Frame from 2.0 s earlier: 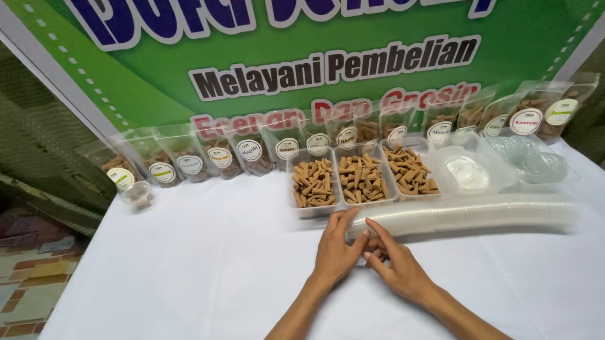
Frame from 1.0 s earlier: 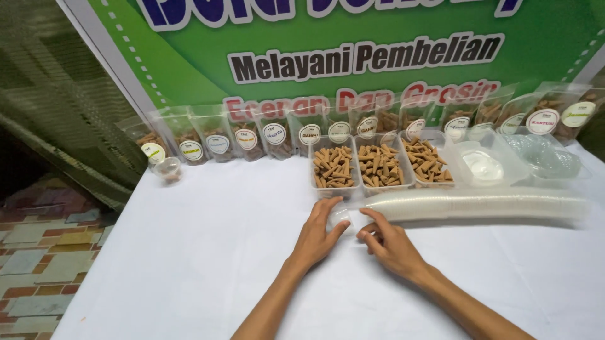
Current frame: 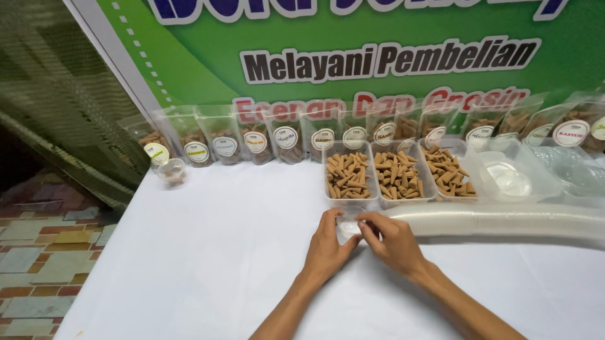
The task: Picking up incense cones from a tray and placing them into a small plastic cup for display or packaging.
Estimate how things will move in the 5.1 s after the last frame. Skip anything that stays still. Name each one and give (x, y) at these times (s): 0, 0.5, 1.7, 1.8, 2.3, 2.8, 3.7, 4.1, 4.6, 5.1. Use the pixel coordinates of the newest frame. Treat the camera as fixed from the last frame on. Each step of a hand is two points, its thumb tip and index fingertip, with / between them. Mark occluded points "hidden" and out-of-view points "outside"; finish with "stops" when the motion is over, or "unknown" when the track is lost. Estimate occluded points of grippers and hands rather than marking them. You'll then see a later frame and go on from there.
brown incense cone: hidden hidden hidden hidden hidden hidden (353, 197) (356, 200) (355, 208) (350, 221)
right hand: (361, 226)/(357, 220) (351, 198)/(350, 197) (350, 227)/(348, 226) (350, 226)/(347, 225) (360, 208)/(360, 204) (361, 207)/(359, 196) (361, 205)/(354, 200) (358, 205)/(354, 201) (365, 208)/(361, 205) (359, 222)/(357, 224)

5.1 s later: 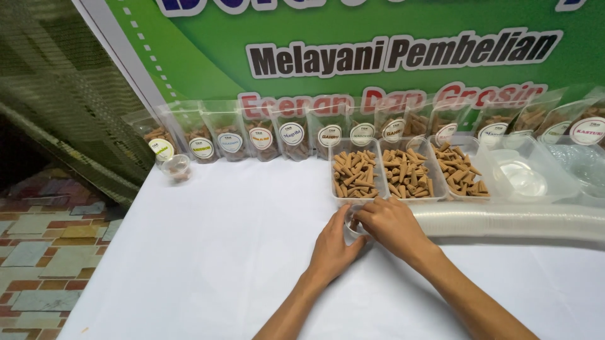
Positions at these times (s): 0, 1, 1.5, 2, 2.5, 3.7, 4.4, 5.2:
brown incense cone: hidden hidden hidden hidden (370, 193) (360, 227) stops
right hand: (366, 220)/(364, 222) (375, 200)/(373, 190) (364, 203)/(366, 193) (367, 205)/(368, 193) (380, 196)/(376, 191) (368, 224)/(364, 221) (374, 204)/(373, 193) (381, 204)/(376, 199)

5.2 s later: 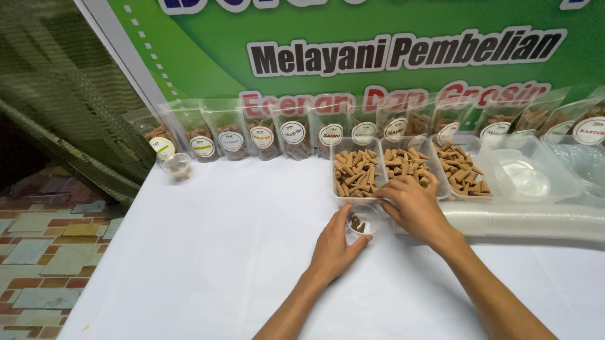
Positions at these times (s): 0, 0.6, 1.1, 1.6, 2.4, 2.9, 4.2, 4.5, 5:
small clear plastic cup: (361, 220) (361, 220) (359, 219) (358, 220) (356, 222) (455, 253) (519, 255) stops
brown incense cone: (372, 193) (374, 194) (365, 218) (364, 222) hidden hidden hidden hidden hidden
left hand: (369, 237)/(350, 203) (369, 237)/(349, 204) (369, 236)/(349, 203) (369, 236)/(351, 202) (371, 231)/(347, 204) (468, 274)/(448, 238) (528, 276)/(510, 233) stops
right hand: (383, 204)/(378, 198) (384, 202)/(379, 196) (374, 219)/(369, 214) (373, 221)/(365, 215) (368, 232)/(368, 208) (466, 269)/(468, 239) (549, 180)/(552, 170) (536, 181)/(541, 171) (541, 178)/(539, 170)

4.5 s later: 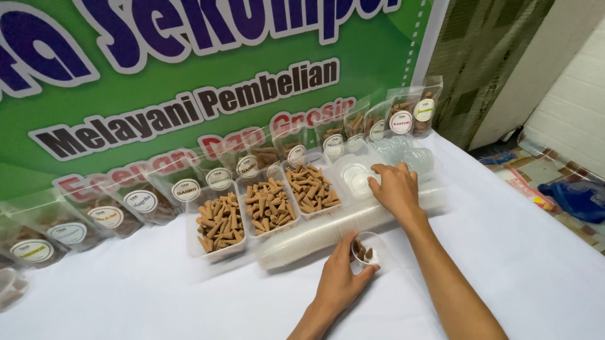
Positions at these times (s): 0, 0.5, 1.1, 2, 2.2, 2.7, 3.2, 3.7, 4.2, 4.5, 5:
small clear plastic cup: (367, 249) (368, 249) (309, 279) (212, 282) (204, 286) (211, 282) stops
clear round plastic lid: hidden (360, 179) (286, 225) (237, 284) (230, 288) (232, 290) (234, 289) (238, 296) (229, 292) (230, 291) (234, 294)
left hand: (376, 267)/(358, 233) (377, 267)/(359, 233) (320, 297)/(302, 261) (228, 295)/(203, 267) (222, 299)/(211, 287) (213, 292)/(222, 287) (219, 294)/(228, 292) (223, 297)/(232, 298) (216, 295)/(228, 296) (216, 294)/(228, 295) (220, 299)/(233, 301)
right hand: (370, 178)/(373, 168) (371, 175)/(370, 168) (300, 221)/(294, 216) (251, 276)/(247, 268) (252, 277)/(247, 272) (246, 285)/(244, 276) (249, 280)/(245, 275) (249, 280)/(242, 288) (245, 283)/(238, 287) (244, 285)/(238, 288) (250, 280)/(242, 279)

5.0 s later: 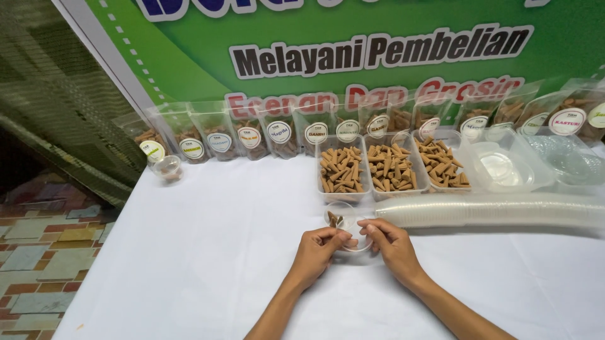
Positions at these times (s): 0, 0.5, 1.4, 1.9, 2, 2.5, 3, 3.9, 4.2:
left hand: (348, 232)/(354, 239) (359, 252)/(359, 243) (342, 229)/(349, 234) (349, 233)/(354, 241) (357, 242)/(357, 241) (341, 226)/(349, 230) (342, 229)/(349, 235) (353, 241)/(357, 238) (337, 225)/(346, 229)

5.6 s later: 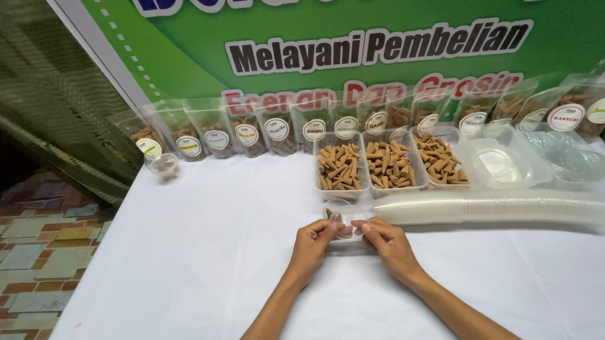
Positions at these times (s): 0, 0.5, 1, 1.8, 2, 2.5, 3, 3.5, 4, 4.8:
left hand: (338, 223)/(346, 228) (338, 224)/(345, 233) (341, 227)/(348, 236) (337, 223)/(345, 231) (339, 226)/(347, 232) (347, 232)/(353, 239) (351, 236)/(356, 234) (338, 225)/(345, 230) (344, 229)/(350, 236) (338, 223)/(346, 227)

